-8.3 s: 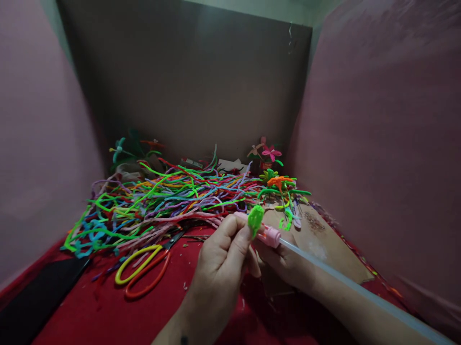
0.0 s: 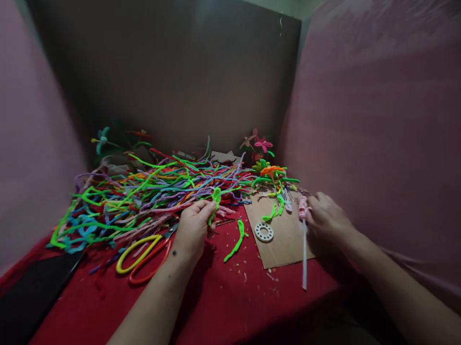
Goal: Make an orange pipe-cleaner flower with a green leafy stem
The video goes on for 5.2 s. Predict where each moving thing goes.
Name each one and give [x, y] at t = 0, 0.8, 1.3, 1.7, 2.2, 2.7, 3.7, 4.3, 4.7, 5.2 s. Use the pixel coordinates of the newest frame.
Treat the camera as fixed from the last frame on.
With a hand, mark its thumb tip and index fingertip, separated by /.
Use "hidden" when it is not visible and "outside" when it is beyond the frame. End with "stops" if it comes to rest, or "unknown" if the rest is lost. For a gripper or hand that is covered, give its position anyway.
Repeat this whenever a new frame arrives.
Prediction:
green pipe-cleaner leaf: [215, 201] [224, 207] [235, 212] [236, 213] [238, 212] [239, 212] [235, 210] [239, 211] [238, 219] [236, 218]
green pipe-cleaner leaf: [240, 238] [243, 217] [249, 220] [248, 220] [248, 220] [246, 219] [241, 218] [243, 218] [243, 226] [242, 223]
left hand: [219, 204]/[217, 213] [228, 209]/[224, 215] [240, 216]/[234, 222] [242, 217]/[235, 224] [244, 216]/[237, 224] [244, 218]/[239, 223] [240, 214]/[237, 219] [241, 213]/[237, 220] [238, 211]/[235, 209] [233, 212]/[235, 212]
right hand: [303, 212]/[301, 210] [239, 204]/[243, 204] [245, 205]/[245, 207] [244, 207]/[244, 208] [245, 207]/[245, 208] [245, 208]/[245, 209] [239, 215]/[242, 217] [239, 219]/[245, 222] [241, 229]/[243, 228] [238, 224]/[240, 219]

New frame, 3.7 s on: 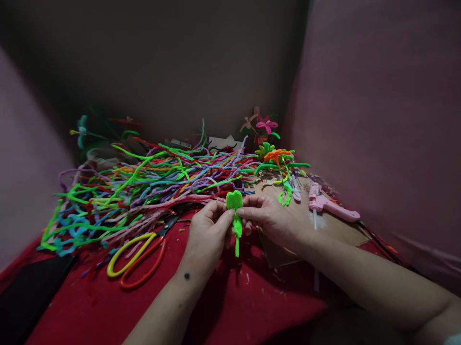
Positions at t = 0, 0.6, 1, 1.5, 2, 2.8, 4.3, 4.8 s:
green pipe-cleaner leaf: [232, 206] [237, 207] [235, 217] [233, 215] [233, 212] [237, 203] [253, 196] [240, 196]
green pipe-cleaner leaf: [238, 217] [240, 218] [240, 226] [239, 223] [241, 218] [244, 203] [255, 201] [244, 201]
left hand: [237, 210]/[234, 215] [239, 209]/[235, 217] [235, 207]/[231, 204] [228, 209]/[232, 209] [227, 209]/[229, 209] [232, 209]/[231, 207] [221, 204]/[217, 209] [236, 209]/[234, 214]
right hand: [236, 213]/[241, 214] [236, 217]/[244, 219] [240, 227]/[242, 227] [236, 223]/[238, 216] [238, 214]/[245, 211] [250, 208]/[250, 209] [259, 209]/[253, 203] [248, 213]/[244, 199]

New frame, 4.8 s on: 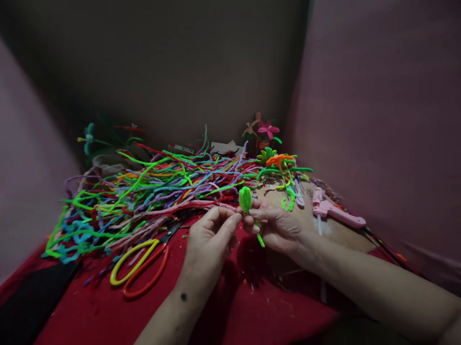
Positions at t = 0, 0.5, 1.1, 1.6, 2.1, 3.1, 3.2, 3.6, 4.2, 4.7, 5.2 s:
green pipe-cleaner leaf: [244, 203] [236, 208] [231, 208] [238, 222] [239, 223] [238, 218] stops
green pipe-cleaner leaf: [248, 208] [244, 213] [240, 214] [246, 226] [250, 229] [254, 217] [255, 216] [257, 210] stops
green pipe-cleaner leaf: [284, 204] [284, 204] [284, 204] [284, 204] [286, 211] [282, 210] [279, 212] [286, 222] [287, 223] [285, 225] [271, 212]
left hand: [240, 215]/[238, 221] [244, 215]/[240, 222] [241, 216]/[234, 224] [240, 229]/[239, 233] [241, 222]/[240, 226] [272, 211]/[265, 210] [270, 214]/[264, 216] [278, 225]/[271, 230] [281, 224]/[272, 232] [280, 225]/[273, 232] [265, 217]/[259, 220]
right hand: [252, 219]/[248, 205] [245, 222]/[244, 213] [252, 211]/[251, 203] [297, 180]/[291, 181] [283, 207]/[280, 213] [268, 217]/[267, 195] [266, 222]/[264, 201] [271, 209]/[270, 214] [272, 201]/[273, 211] [273, 202]/[272, 213] [312, 167]/[304, 169]

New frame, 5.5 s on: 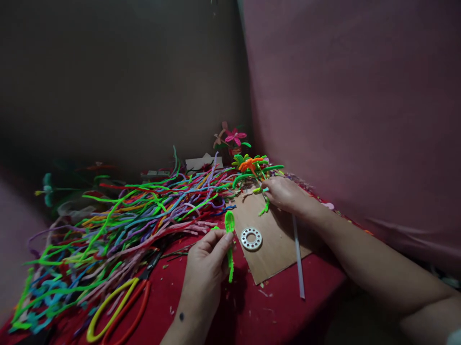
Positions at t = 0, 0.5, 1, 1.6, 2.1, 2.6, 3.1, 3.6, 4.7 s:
pink hot glue gun: [328, 206] [328, 206] [328, 206] [328, 206] [295, 198] [269, 204] [225, 213] [221, 219] [219, 221]
green pipe-cleaner leaf: [230, 233] [230, 237] [250, 242] [240, 234] [229, 233] [210, 227] [184, 230] [183, 232] [186, 233]
green pipe-cleaner leaf: [266, 199] [261, 199] [253, 223] [253, 255] stops
left hand: [234, 234]/[232, 238] [238, 235]/[234, 244] [258, 238]/[252, 237] [249, 235]/[246, 245] [237, 234]/[235, 241] [217, 229]/[219, 233] [191, 231]/[197, 236] [190, 232]/[195, 236] [193, 233]/[195, 244]
right hand: [268, 193]/[263, 193] [259, 186]/[257, 187] [248, 206]/[247, 206] [240, 216]/[240, 221] [310, 205]/[299, 191] unknown

